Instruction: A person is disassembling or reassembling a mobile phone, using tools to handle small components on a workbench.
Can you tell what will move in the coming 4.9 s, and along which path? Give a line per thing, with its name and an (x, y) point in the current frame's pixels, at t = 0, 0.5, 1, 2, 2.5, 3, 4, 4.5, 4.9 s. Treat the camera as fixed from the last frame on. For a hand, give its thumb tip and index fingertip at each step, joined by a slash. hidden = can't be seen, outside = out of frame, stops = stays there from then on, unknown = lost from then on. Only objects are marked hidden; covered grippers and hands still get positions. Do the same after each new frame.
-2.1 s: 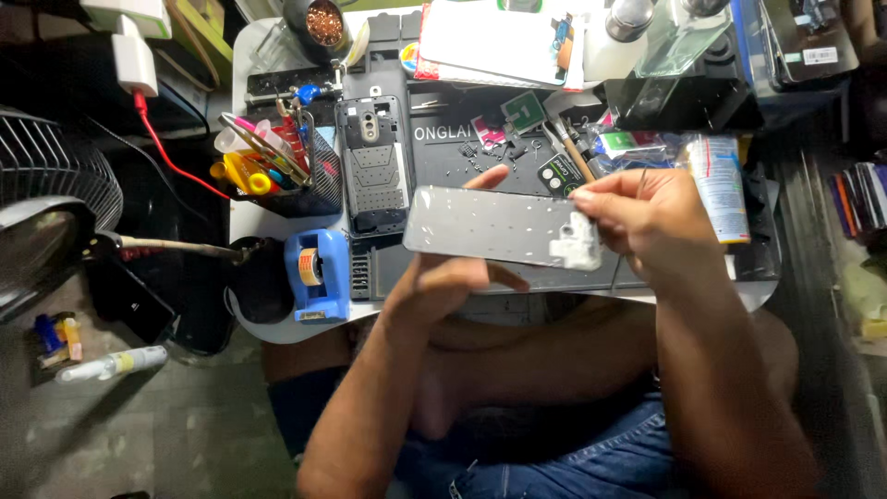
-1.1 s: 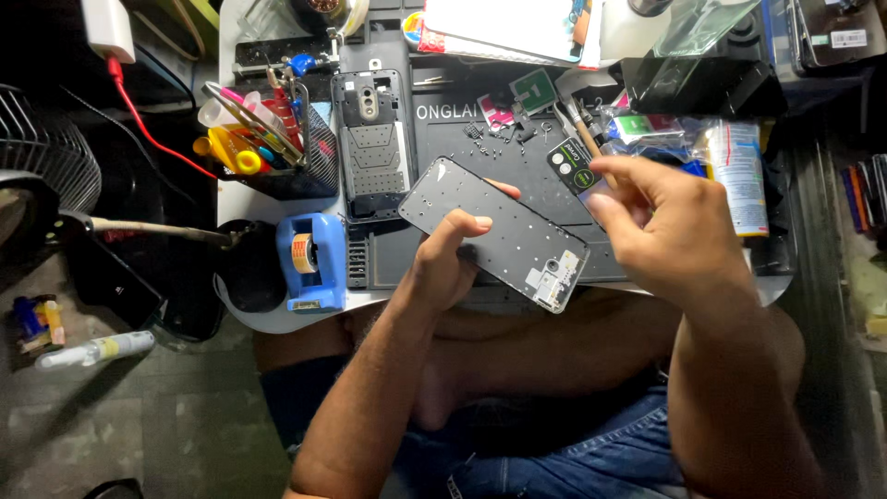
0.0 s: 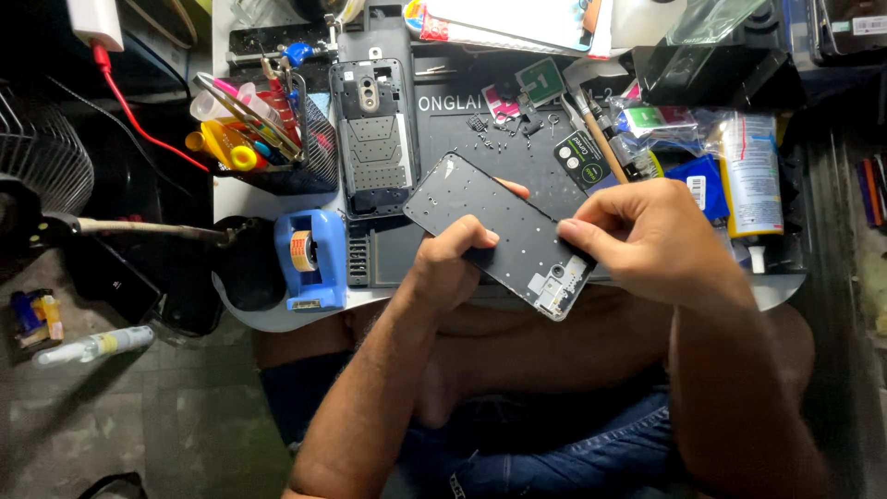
black phone frame panel: (502, 234) (504, 235) (503, 235) (507, 239) (507, 243) (512, 247) (512, 250) (511, 246) (507, 238)
left hand: (491, 234)/(519, 203) (497, 240)/(527, 208) (501, 236)/(534, 205) (499, 237)/(524, 194) (510, 242)/(524, 211) (507, 240)/(515, 227) (513, 242)/(511, 255) (525, 239)/(520, 248) (523, 243)/(519, 248)
right hand: (560, 230)/(565, 247) (628, 189)/(608, 158) (537, 191)/(573, 237) (548, 215)/(552, 223) (554, 215)/(545, 225) (592, 163)/(594, 187) (526, 191)/(567, 229) (534, 202)/(551, 225) (571, 200)/(560, 206)

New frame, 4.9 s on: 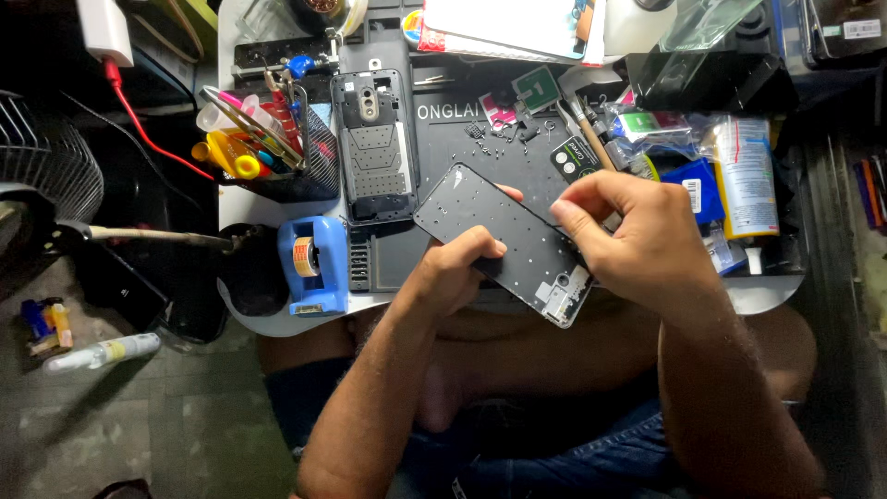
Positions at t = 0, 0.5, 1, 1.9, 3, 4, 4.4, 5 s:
black phone frame panel: (504, 243) (506, 252) (493, 228) (502, 233) (503, 233) (504, 237) (483, 225) (488, 227)
yellow-green brush: (653, 171) (653, 171) (653, 171) (653, 171) (558, 216) (598, 234) (554, 208) (577, 218)
left hand: (520, 247)/(516, 252) (512, 252)/(510, 253) (485, 219)/(505, 187) (504, 257)/(507, 195) (511, 254)/(505, 186) (512, 255)/(501, 162) (491, 244)/(469, 152) (484, 249)/(475, 154)
right hand: (567, 205)/(556, 211) (522, 194)/(564, 242) (606, 184)/(589, 142) (665, 195)/(662, 177) (525, 209)/(520, 199) (566, 225)/(562, 214) (517, 199)/(513, 185) (544, 217)/(539, 203)

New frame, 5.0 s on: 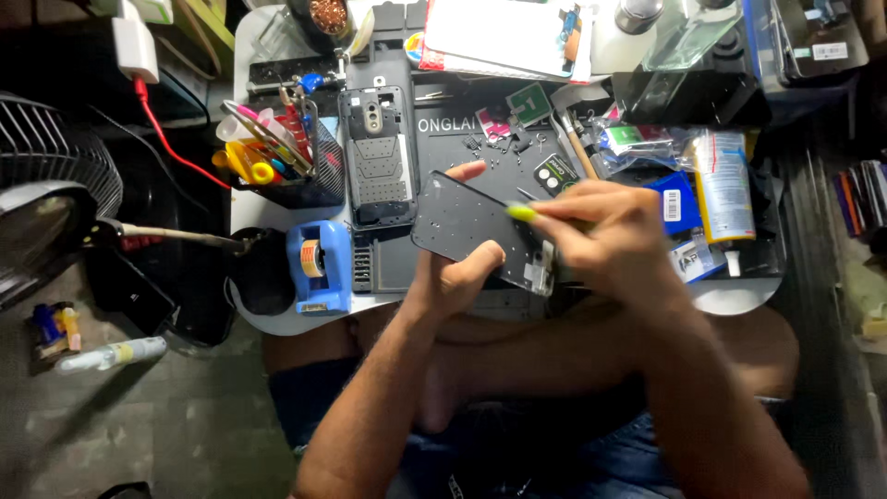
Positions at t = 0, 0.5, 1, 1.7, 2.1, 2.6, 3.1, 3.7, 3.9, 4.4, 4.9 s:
yellow-green brush: (565, 223) (549, 217) (532, 213) (517, 206) (512, 198) (521, 204) (552, 225) (678, 207) (662, 193) (627, 210) (627, 210)
left hand: (481, 253)/(472, 165) (495, 255)/(486, 173) (496, 257)/(489, 176) (497, 257)/(491, 169) (504, 252)/(513, 173) (496, 261)/(492, 167) (479, 255)/(472, 168) (475, 248)/(468, 161) (481, 239)/(469, 165) (482, 242)/(478, 165) (485, 265)/(490, 175)
right hand: (535, 222)/(530, 209) (515, 209)/(510, 198) (502, 201)/(494, 192) (484, 195)/(475, 184) (483, 184)/(474, 173) (490, 190)/(482, 182) (521, 216)/(512, 203) (660, 205)/(662, 174) (663, 187)/(649, 174) (583, 176)/(574, 146) (513, 212)/(516, 223)

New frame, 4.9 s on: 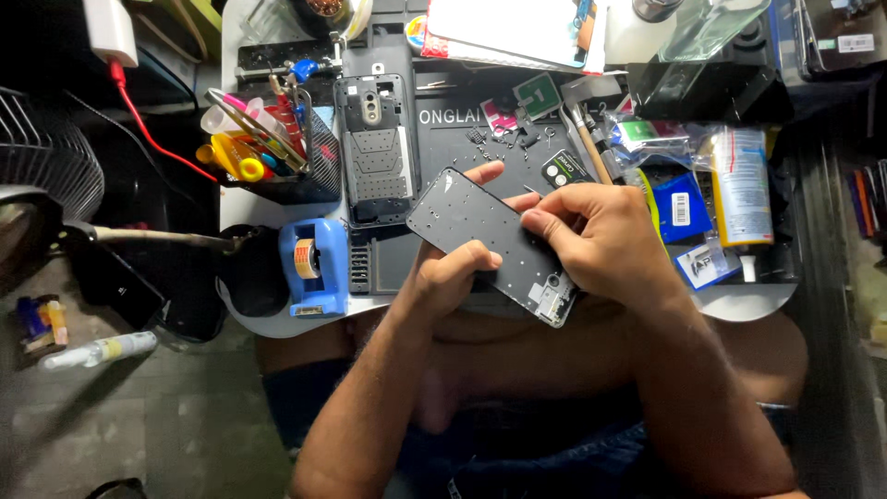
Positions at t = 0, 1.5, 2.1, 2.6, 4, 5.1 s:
black phone frame panel: (495, 245) (510, 253) (512, 264) (514, 271) stops
left hand: (493, 263)/(500, 167) (505, 277)/(506, 160) (506, 292)/(519, 172) (507, 285)/(524, 172) (501, 278)/(526, 166) (511, 283)/(539, 198)
right hand: (524, 208)/(527, 220) (533, 203)/(529, 196) (521, 203)/(512, 207) (529, 205)/(521, 218) (557, 173)/(543, 190) (529, 187)/(527, 205)

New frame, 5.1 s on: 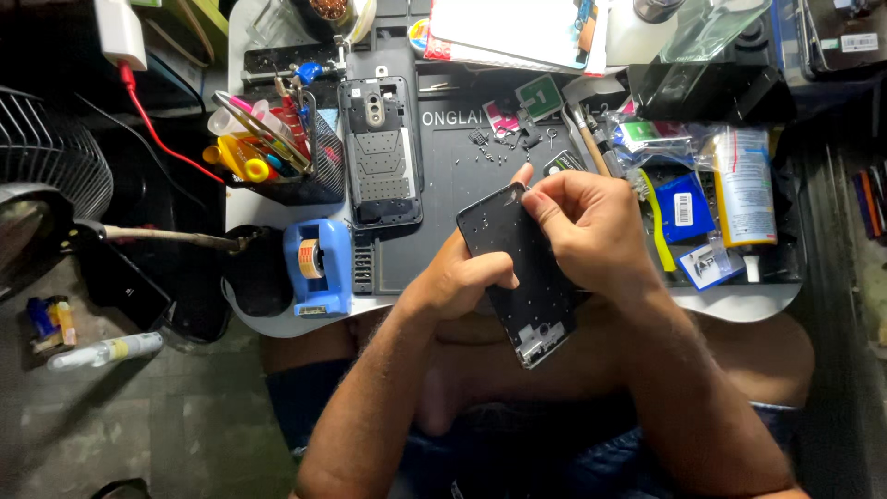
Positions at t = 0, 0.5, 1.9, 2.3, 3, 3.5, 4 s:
black phone frame panel: (517, 273) (515, 271) (517, 270) (503, 267) (507, 266) (506, 250) (492, 243)
dark metal tweezers: (540, 197) (540, 197) (540, 197) (540, 197) (540, 197) (540, 197) (566, 215)
left hand: (511, 284)/(538, 199) (516, 281)/(553, 232) (515, 267)/(545, 243) (513, 274)/(522, 241) (502, 268)/(519, 153) (493, 241)/(506, 162) (472, 246)/(494, 165)
right hand: (528, 188)/(526, 206) (550, 175)/(537, 191) (527, 184)/(528, 210) (530, 203)/(533, 233) (550, 182)/(558, 217) (570, 222)/(585, 208) (566, 230)/(578, 216)

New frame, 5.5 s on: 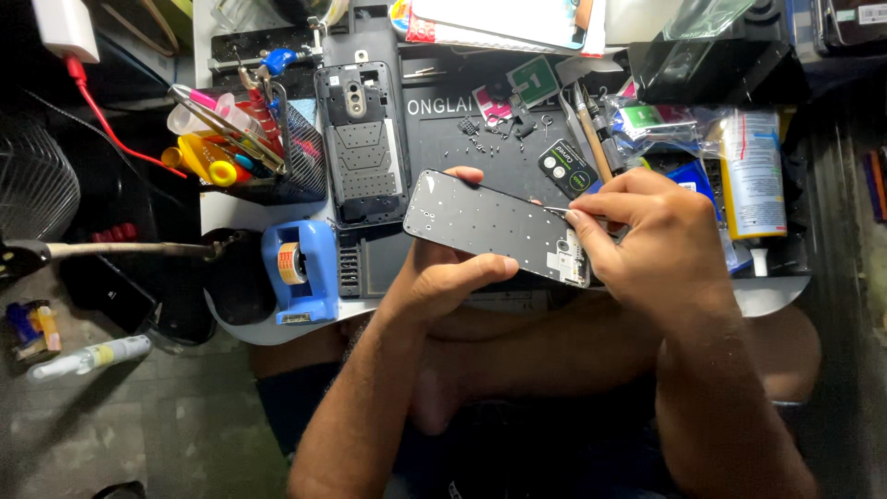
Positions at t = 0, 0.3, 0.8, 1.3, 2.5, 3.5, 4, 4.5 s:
black phone frame panel: (498, 229) (498, 230) (500, 231) (500, 232) (500, 238) (507, 249) stops
dark metal tweezers: (593, 218) (586, 217) (589, 219) (592, 221) (562, 222) (539, 215) (536, 216) (536, 222)
left hand: (511, 266)/(482, 181) (513, 267)/(482, 183) (514, 270)/(486, 184) (515, 272)/(486, 185) (521, 279)/(495, 167) (526, 291)/(510, 168) (531, 299)/(503, 164) (531, 298)/(503, 163)
right hand: (573, 212)/(568, 211) (556, 207)/(554, 202) (566, 213)/(564, 205) (569, 212)/(567, 211) (534, 203)/(529, 203) (510, 191)/(507, 199) (510, 192)/(503, 195) (510, 199)/(506, 198)

